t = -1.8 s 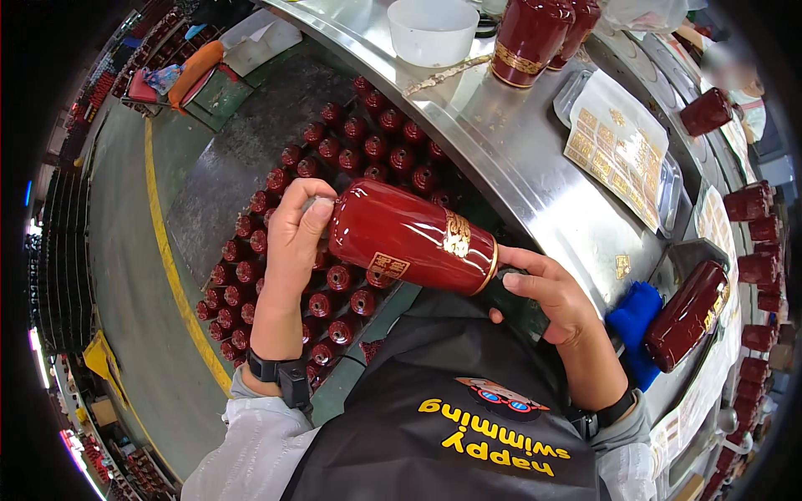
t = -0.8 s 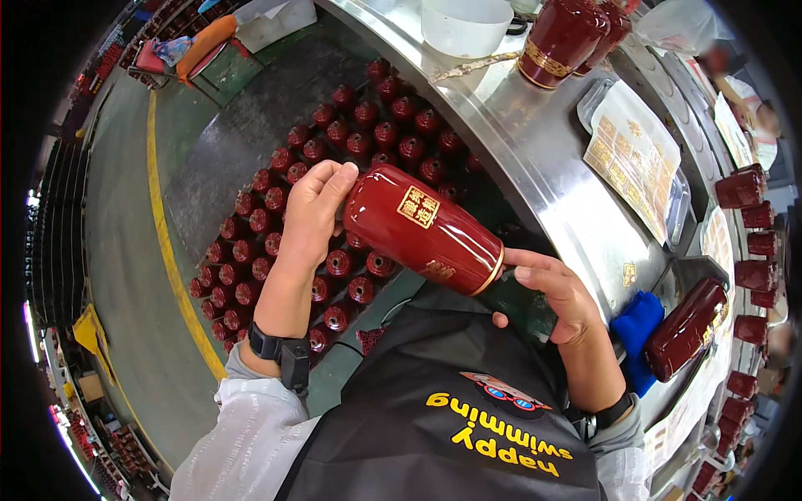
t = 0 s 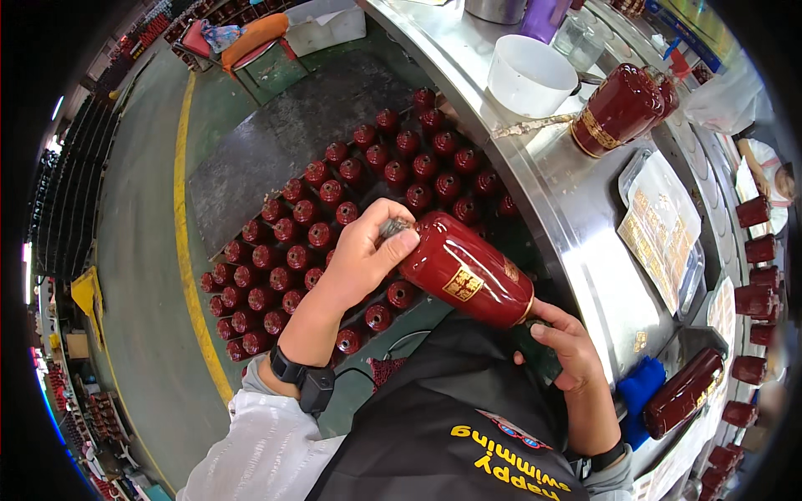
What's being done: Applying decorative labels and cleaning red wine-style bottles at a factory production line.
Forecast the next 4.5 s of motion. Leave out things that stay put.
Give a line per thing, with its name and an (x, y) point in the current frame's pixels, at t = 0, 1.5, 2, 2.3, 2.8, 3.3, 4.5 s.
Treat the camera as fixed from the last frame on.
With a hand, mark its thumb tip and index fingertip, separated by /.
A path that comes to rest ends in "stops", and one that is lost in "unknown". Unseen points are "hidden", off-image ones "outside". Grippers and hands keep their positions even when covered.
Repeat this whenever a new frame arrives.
red bottle with gold decals: (466, 269) (369, 196) (397, 179) hidden hidden hidden hidden
red bottle with gold decals: hidden hidden hidden (410, 147) (379, 109) (445, 186) (526, 269)
green squeegee with black grip: (539, 353) hidden hidden hidden hidden (547, 276) (583, 363)
left hand: (414, 230)/(409, 229) (374, 187)/(363, 185) (406, 142)/(404, 135) (413, 142)/(406, 139) (371, 105)/(366, 98) (342, 132)/(352, 129) (437, 182)/(451, 179)
right hand: (532, 331)/(517, 297) (563, 288)/(580, 237) (556, 281)/(577, 235) (553, 282)/(573, 241) (549, 281)/(562, 231) (526, 286)/(536, 234) (582, 354)/(576, 303)

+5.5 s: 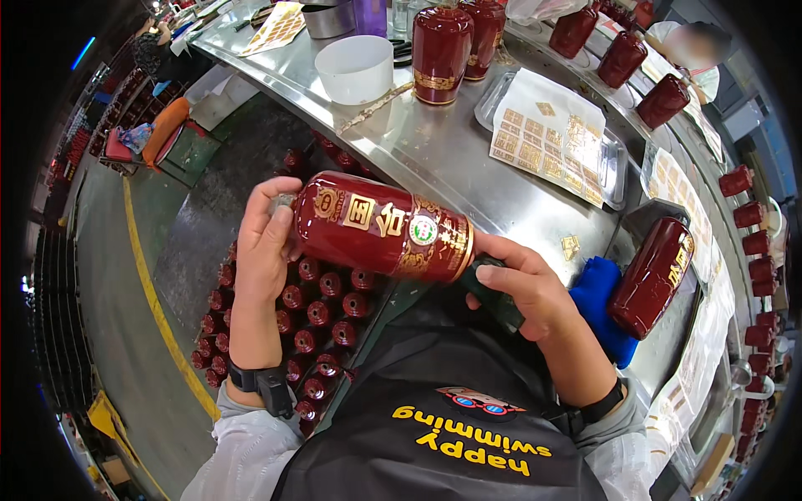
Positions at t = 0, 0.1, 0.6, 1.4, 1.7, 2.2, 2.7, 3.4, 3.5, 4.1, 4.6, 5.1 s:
red bottle with gold decals: (383, 227) (383, 230) (383, 234) (387, 225) (387, 222) (383, 220) (366, 221) (345, 234) (343, 234) (320, 229) (264, 177) (308, 159)
green squeegee with black grip: (494, 292) (492, 294) (491, 293) (493, 284) (495, 285) (492, 282) (479, 277) (456, 281) (452, 280) (425, 271) (437, 182) (440, 202)
left hand: (283, 195)/(296, 188) (284, 197)/(297, 191) (291, 194)/(304, 206) (293, 205)/(303, 196) (294, 213)/(303, 199) (297, 223)/(301, 204) (282, 229)/(285, 208) (263, 218)/(271, 210) (264, 221)/(272, 212) (259, 215)/(264, 210) (250, 163)/(244, 161) (305, 149)/(297, 150)
right hand: (477, 275)/(453, 236) (480, 276)/(454, 238) (476, 279)/(448, 244) (479, 277)/(464, 234) (480, 275)/(467, 234) (478, 272)/(465, 233) (464, 266)/(450, 230) (435, 261)/(416, 236) (432, 260)/(413, 235) (403, 243)/(386, 234) (430, 219)/(407, 174) (440, 219)/(419, 199)

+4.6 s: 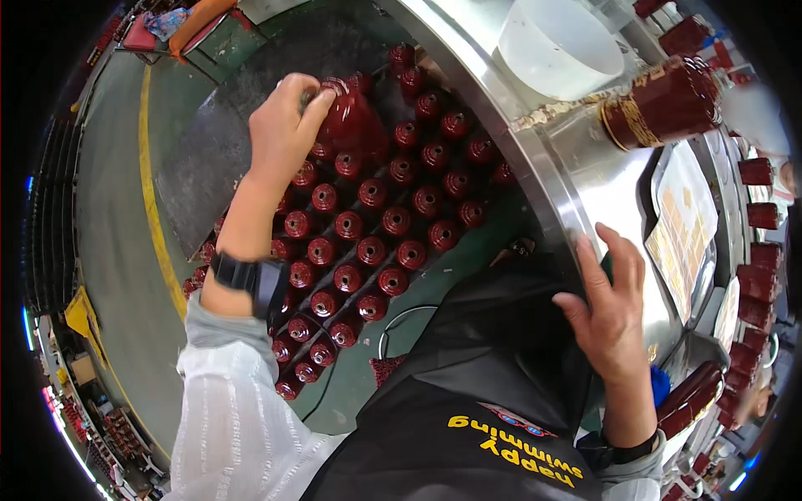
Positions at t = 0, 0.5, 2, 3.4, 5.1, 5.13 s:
red bottle with gold decals: (348, 123) (385, 93) hidden hidden hidden hidden
red bottle with gold lettering: (689, 398) (689, 398) (689, 398) (689, 398) (673, 377) (672, 377)
green squeegee with black grip: (605, 269) (589, 280) (682, 440) hidden hidden hidden
gold band decal with green emblem: hidden hidden outside (664, 451) (670, 442) (670, 441)
left hand: (332, 95)/(320, 88) (387, 81)/(375, 77) (641, 378)/(660, 351) (682, 394)/(699, 348) (671, 377)/(676, 330) (671, 377)/(675, 331)
right hand: (571, 295)/(582, 242) (576, 293)/(570, 265) (687, 436)/(697, 424) (662, 441)/(668, 430) (644, 466)/(651, 456) (645, 466)/(652, 456)

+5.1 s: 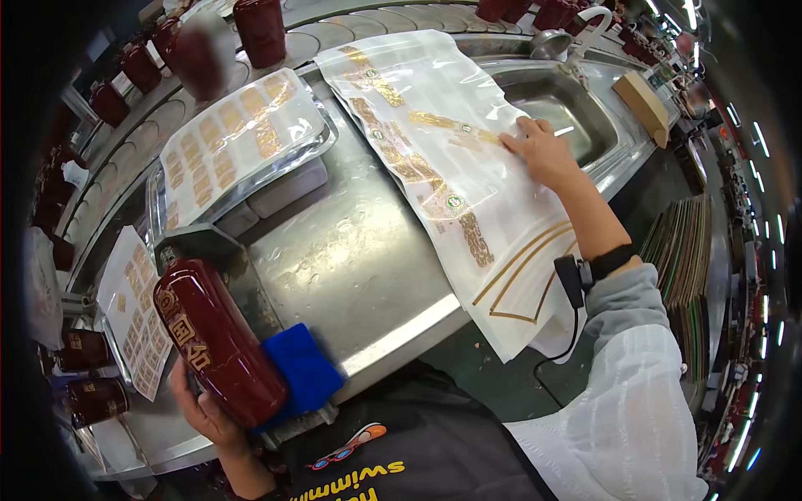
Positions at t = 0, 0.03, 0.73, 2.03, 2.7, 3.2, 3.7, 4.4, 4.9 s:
green squeegee with black grip: hidden hidden hidden hidden (120, 464) hidden hidden hidden (279, 347)
gold band decal with green emblem: (461, 128) (461, 128) (490, 120) (393, 99) hidden (190, 435) (192, 413) (196, 407) (176, 428)
left hand: (195, 397)/(179, 355) (196, 397)/(180, 356) (197, 397)/(184, 357) (236, 413)/(198, 348) (155, 427)/(140, 334) (216, 382)/(220, 375) (217, 370)/(220, 368) (212, 367)/(213, 357) (232, 380)/(195, 337)
right hand: (522, 153)/(505, 141) (522, 150)/(507, 137) (523, 121)/(532, 127) (432, 73)/(443, 68) (137, 456)/(123, 441) (301, 320)/(317, 313) (303, 312)/(320, 308) (308, 312)/(315, 304) (289, 380)/(239, 362)

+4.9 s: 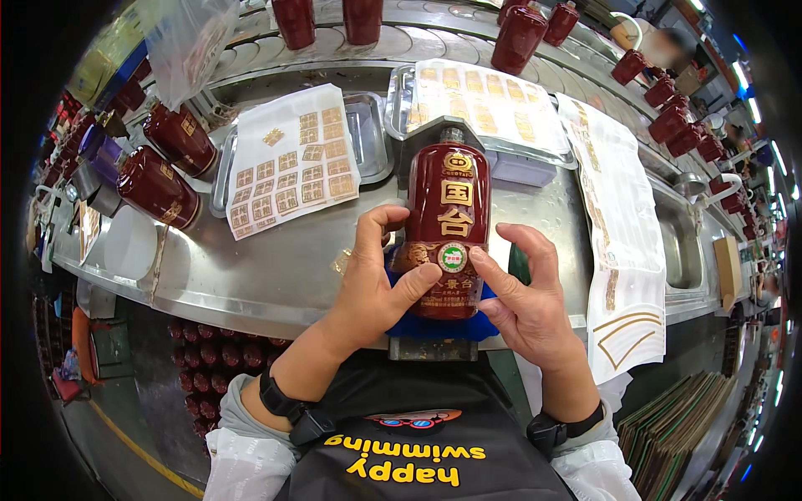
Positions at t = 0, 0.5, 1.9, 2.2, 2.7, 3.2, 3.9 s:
green squeegee with black grip: (518, 267) (525, 276) (513, 268) (511, 271) (508, 276) (467, 277) (530, 274)
left hand: (437, 269)/(401, 212) (438, 289)/(402, 210) (441, 253)/(408, 205) (440, 252)/(404, 206) (441, 257)/(401, 206) (415, 237)/(407, 203) (435, 321)/(404, 212)

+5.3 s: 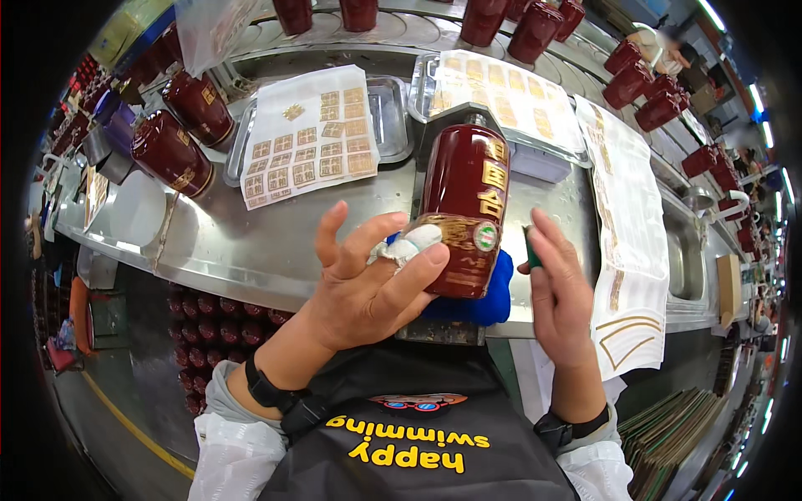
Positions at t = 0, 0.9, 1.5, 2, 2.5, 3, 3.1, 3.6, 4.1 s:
green squeegee with black grip: (533, 248) (528, 271) (524, 286) (504, 284) (493, 312) (526, 277) (526, 278) hidden hidden
left hand: (429, 290)/(428, 238) (453, 226)/(426, 179) (449, 298)/(421, 208) (444, 292)/(453, 246) (433, 289)/(434, 238) (436, 295)/(474, 281) (453, 294)/(490, 279) (438, 291)/(440, 224) (448, 293)/(450, 223)
right hand: (531, 271)/(527, 234) (468, 304)/(497, 234) (527, 272)/(531, 257) (505, 269)/(504, 266) (496, 317)/(502, 298) (533, 263)/(528, 256) (535, 263)/(529, 257) (499, 275)/(507, 229) (495, 281)/(494, 236)

